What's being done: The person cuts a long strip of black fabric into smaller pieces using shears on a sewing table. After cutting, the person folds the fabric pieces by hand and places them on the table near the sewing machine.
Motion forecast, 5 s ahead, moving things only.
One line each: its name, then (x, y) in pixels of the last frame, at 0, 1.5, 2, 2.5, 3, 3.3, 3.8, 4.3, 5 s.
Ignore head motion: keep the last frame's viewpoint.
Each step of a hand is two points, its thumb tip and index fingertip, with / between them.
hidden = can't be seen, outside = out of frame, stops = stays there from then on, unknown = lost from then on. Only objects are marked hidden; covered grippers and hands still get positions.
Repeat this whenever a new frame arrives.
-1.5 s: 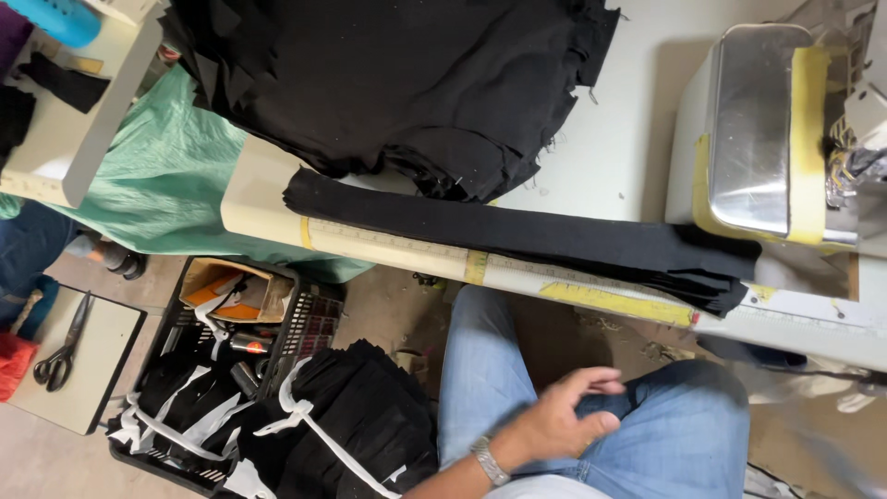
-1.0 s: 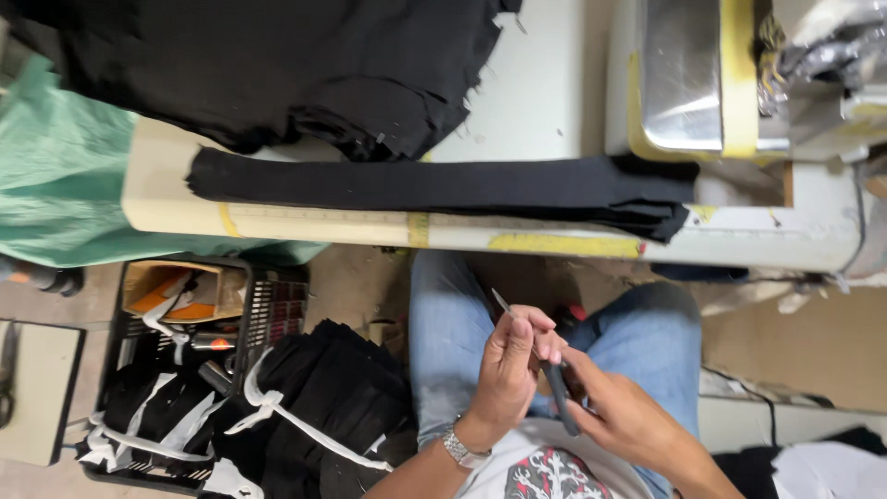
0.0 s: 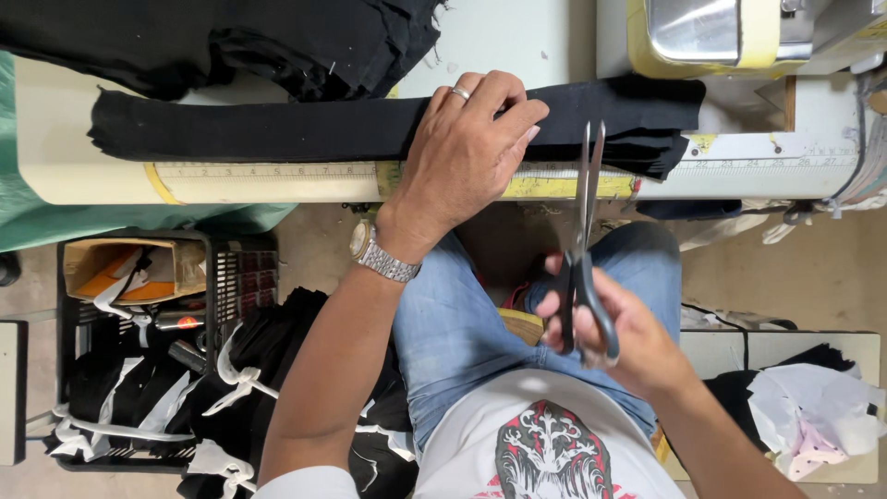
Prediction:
grey-handled shears: (581, 249) (565, 198) (562, 197) (561, 172) (566, 158) (584, 151) (585, 252) (577, 260) (567, 176)
stack of long black fabric strips: (399, 130) (389, 130) (392, 130) (392, 134) (397, 136) (375, 135) (390, 127) stops
left hand: (525, 127)/(531, 118) (540, 127)/(540, 136) (530, 131)/(539, 144) (541, 143)/(543, 142) (540, 153)/(551, 138) (487, 102)/(486, 80) (538, 139)/(534, 134) (533, 121)/(535, 122) (543, 134)/(544, 130)
right hand: (578, 317)/(550, 264) (557, 263)/(540, 221) (542, 245)/(536, 224) (549, 220)/(535, 210) (569, 193)/(577, 220) (570, 210)/(553, 180) (586, 322)/(557, 273) (585, 327)/(553, 279) (559, 224)/(534, 204)

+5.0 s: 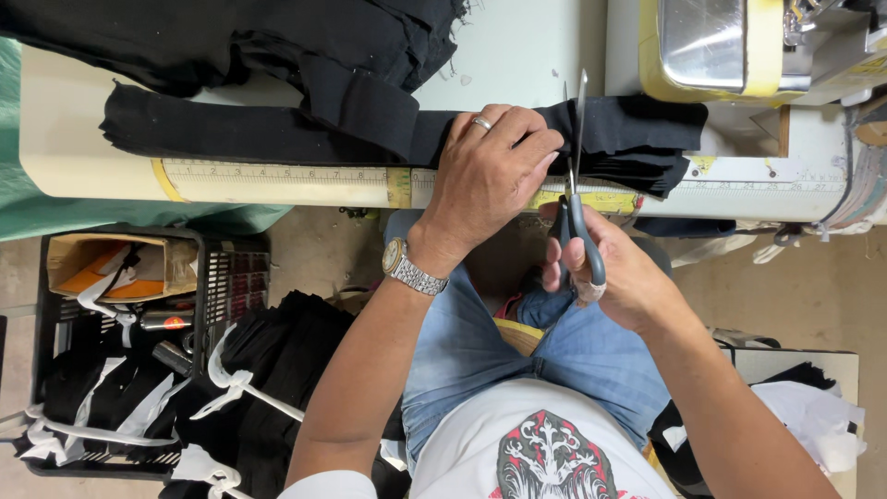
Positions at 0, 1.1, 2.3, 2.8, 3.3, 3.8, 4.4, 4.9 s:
grey-handled shears: (572, 194) (572, 163) (595, 262) (573, 264) (568, 194) (573, 185) (575, 168) (598, 234)
stack of long black fabric strips: (402, 139) (405, 133) (404, 133) (404, 137) (402, 135) (403, 133) (412, 128) (392, 154)
left hand: (551, 153)/(552, 149) (550, 156)/(557, 147) (551, 172)/(555, 152) (556, 144)/(555, 143) (554, 159)/(554, 153) (551, 157)/(552, 156) (554, 170)/(564, 154) (340, 147)/(330, 129)
right hand: (564, 241)/(538, 220) (567, 201)/(562, 220) (601, 337)/(565, 281) (572, 328)/(545, 291) (559, 247)/(538, 223) (570, 215)/(539, 219) (579, 215)/(562, 219) (595, 311)/(568, 252)

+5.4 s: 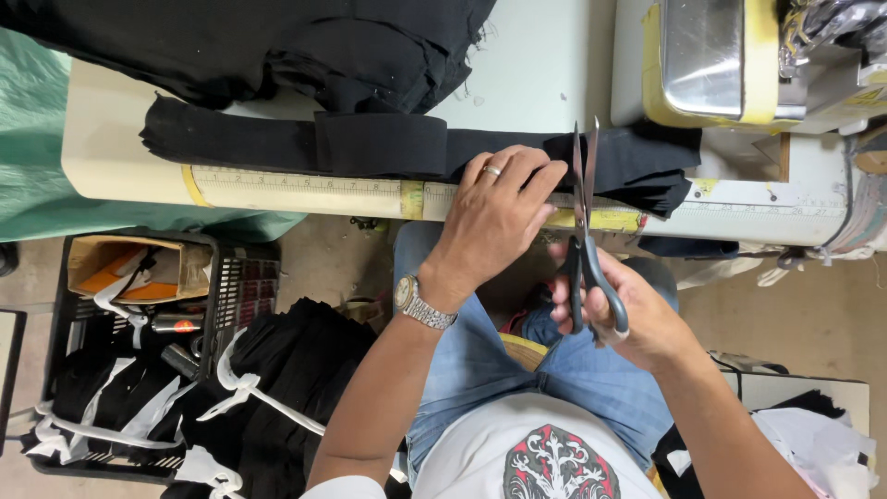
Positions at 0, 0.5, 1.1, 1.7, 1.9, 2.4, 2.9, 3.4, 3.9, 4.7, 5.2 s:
grey-handled shears: (582, 229) (628, 229) (624, 259) (686, 260) (593, 276) (620, 267) (700, 237) (772, 241) (633, 286) (578, 264) (570, 221)
stack of long black fabric strips: (419, 148) (454, 153) (422, 152) (425, 148) (422, 146) (422, 146) (422, 149) (424, 148) (424, 151) (420, 149) (414, 150)
bunch of black fabric offcuts: (640, 152) (634, 152) (660, 159) (759, 152) hidden hidden hidden hidden hidden hidden hidden
left hand: (551, 203)/(563, 167) (415, 134)/(429, 116) (548, 183)/(559, 167) (551, 183)/(556, 170) (552, 183)/(557, 169) (550, 182)/(558, 171) (544, 186)/(559, 171) (545, 186)/(558, 172) (544, 189)/(557, 170) (553, 172)/(558, 165) (554, 179)/(557, 181)
right hand: (588, 294)/(554, 252) (620, 296)/(590, 247) (660, 320)/(581, 272) (750, 319)/(633, 271) (652, 328)/(551, 297) (684, 310)/(586, 284) (783, 286)/(664, 259) (847, 289)/(729, 249) (627, 362)/(598, 302) (585, 323)/(556, 279) (557, 263)/(539, 242)

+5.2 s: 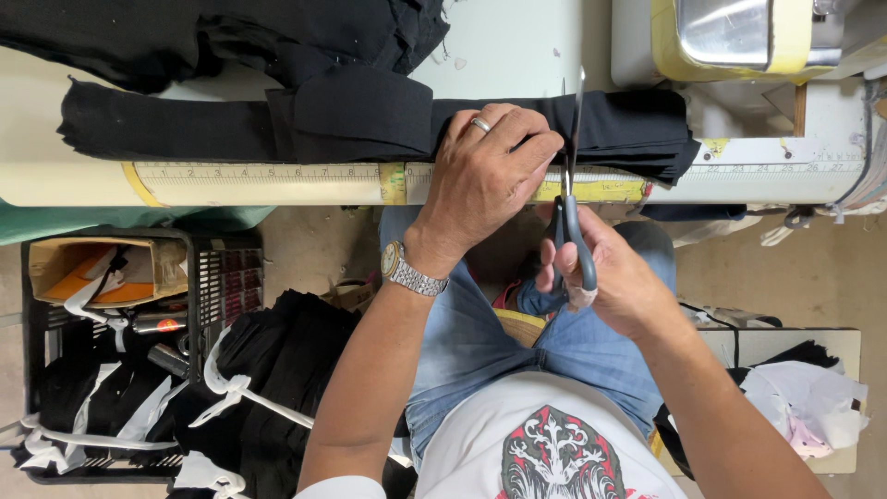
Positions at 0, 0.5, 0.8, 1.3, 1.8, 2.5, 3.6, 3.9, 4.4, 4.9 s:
grey-handled shears: (567, 194) (575, 173) (575, 176) (579, 156) (576, 156) (591, 259) (564, 219) (563, 197) (567, 171) (570, 159)
stack of long black fabric strips: (385, 125) (391, 121) (390, 121) (398, 112) (394, 117) (398, 126) (387, 127) (387, 126) stops
left hand: (547, 148)/(551, 151) (549, 146)/(552, 147) (551, 152)/(552, 148) (552, 153)/(562, 142) (544, 158)/(556, 148) (330, 145)/(287, 117) (545, 152)/(550, 151) stops
right hand: (555, 244)/(533, 218) (574, 213)/(539, 208) (574, 221)/(558, 231) (582, 201)/(551, 195) (567, 209)/(580, 211) (593, 328)/(567, 280) (555, 272)/(538, 243) (549, 250)/(537, 232) (564, 214)/(540, 228) (567, 193)/(547, 217)

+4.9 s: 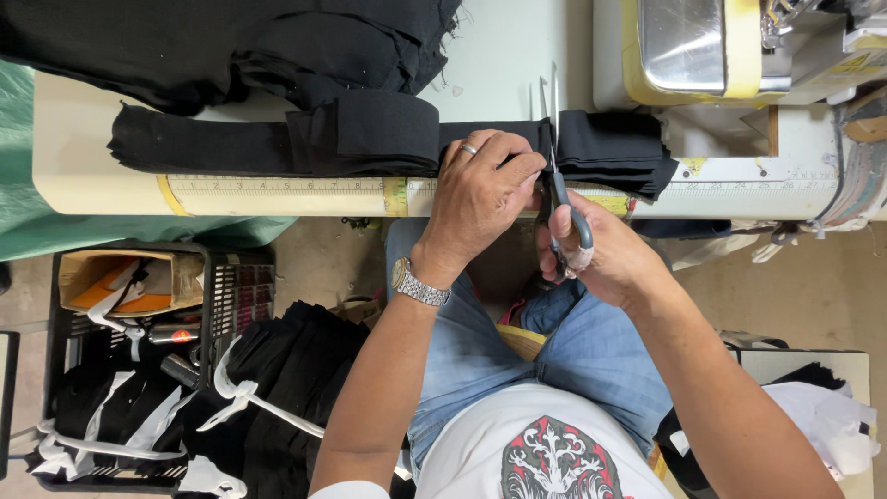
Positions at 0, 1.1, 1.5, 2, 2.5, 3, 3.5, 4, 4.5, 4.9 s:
grey-handled shears: (554, 173) (572, 289) (560, 278) (554, 219) (553, 208) (556, 181) (566, 265) (603, 236) (720, 240) (562, 291)
stack of long black fabric strips: (395, 140) (390, 148) (388, 149) (393, 142) (392, 143) (390, 142) (408, 143) (412, 145) (393, 144) (392, 149)
bunch of black fabric offcuts: (611, 140) (611, 140) (611, 140) (611, 140) (611, 140) (611, 140) (611, 140) (619, 133) (726, 135) hidden
left hand: (534, 167)/(536, 168) (532, 175)/(533, 166) (530, 166)/(535, 162) (535, 171)/(538, 169) (533, 171)/(536, 170) (532, 171)/(536, 170) (378, 130)/(379, 128) (391, 141)/(391, 128) (469, 224)/(481, 205) (517, 178)/(527, 170)
right hand: (551, 203)/(537, 227) (568, 349)/(549, 315) (557, 333)/(538, 305) (540, 262)/(528, 245) (541, 246)/(531, 247) (545, 222)/(533, 228) (599, 325)/(527, 294) (635, 294)/(560, 258) (773, 307)/(653, 251) (562, 355)/(536, 310)

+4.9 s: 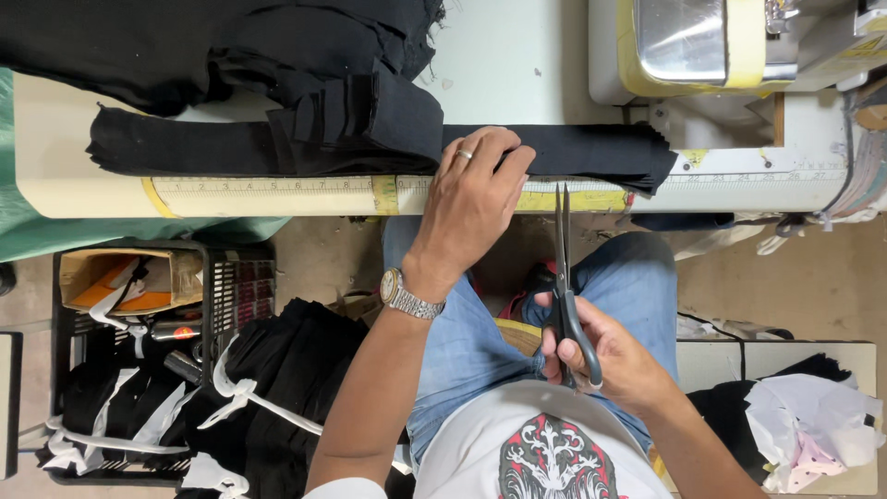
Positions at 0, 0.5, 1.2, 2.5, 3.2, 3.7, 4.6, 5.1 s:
grey-handled shears: (564, 283) (551, 267) (548, 211) (554, 178) (553, 170) (554, 185) (590, 247) (553, 240)
left hand: (516, 166)/(526, 159) (530, 160)/(532, 154) (531, 164)/(532, 158) (534, 158)/(537, 156) (532, 158)/(537, 157) (520, 151)/(526, 138) (482, 152)/(516, 115) (496, 144)/(511, 106)
right hand: (563, 348)/(537, 301) (549, 326)/(531, 289) (535, 260)/(524, 245) (554, 205)/(535, 229) (549, 190)/(540, 227) (525, 244)/(529, 226) (591, 305)/(568, 269) (543, 289)/(531, 266)

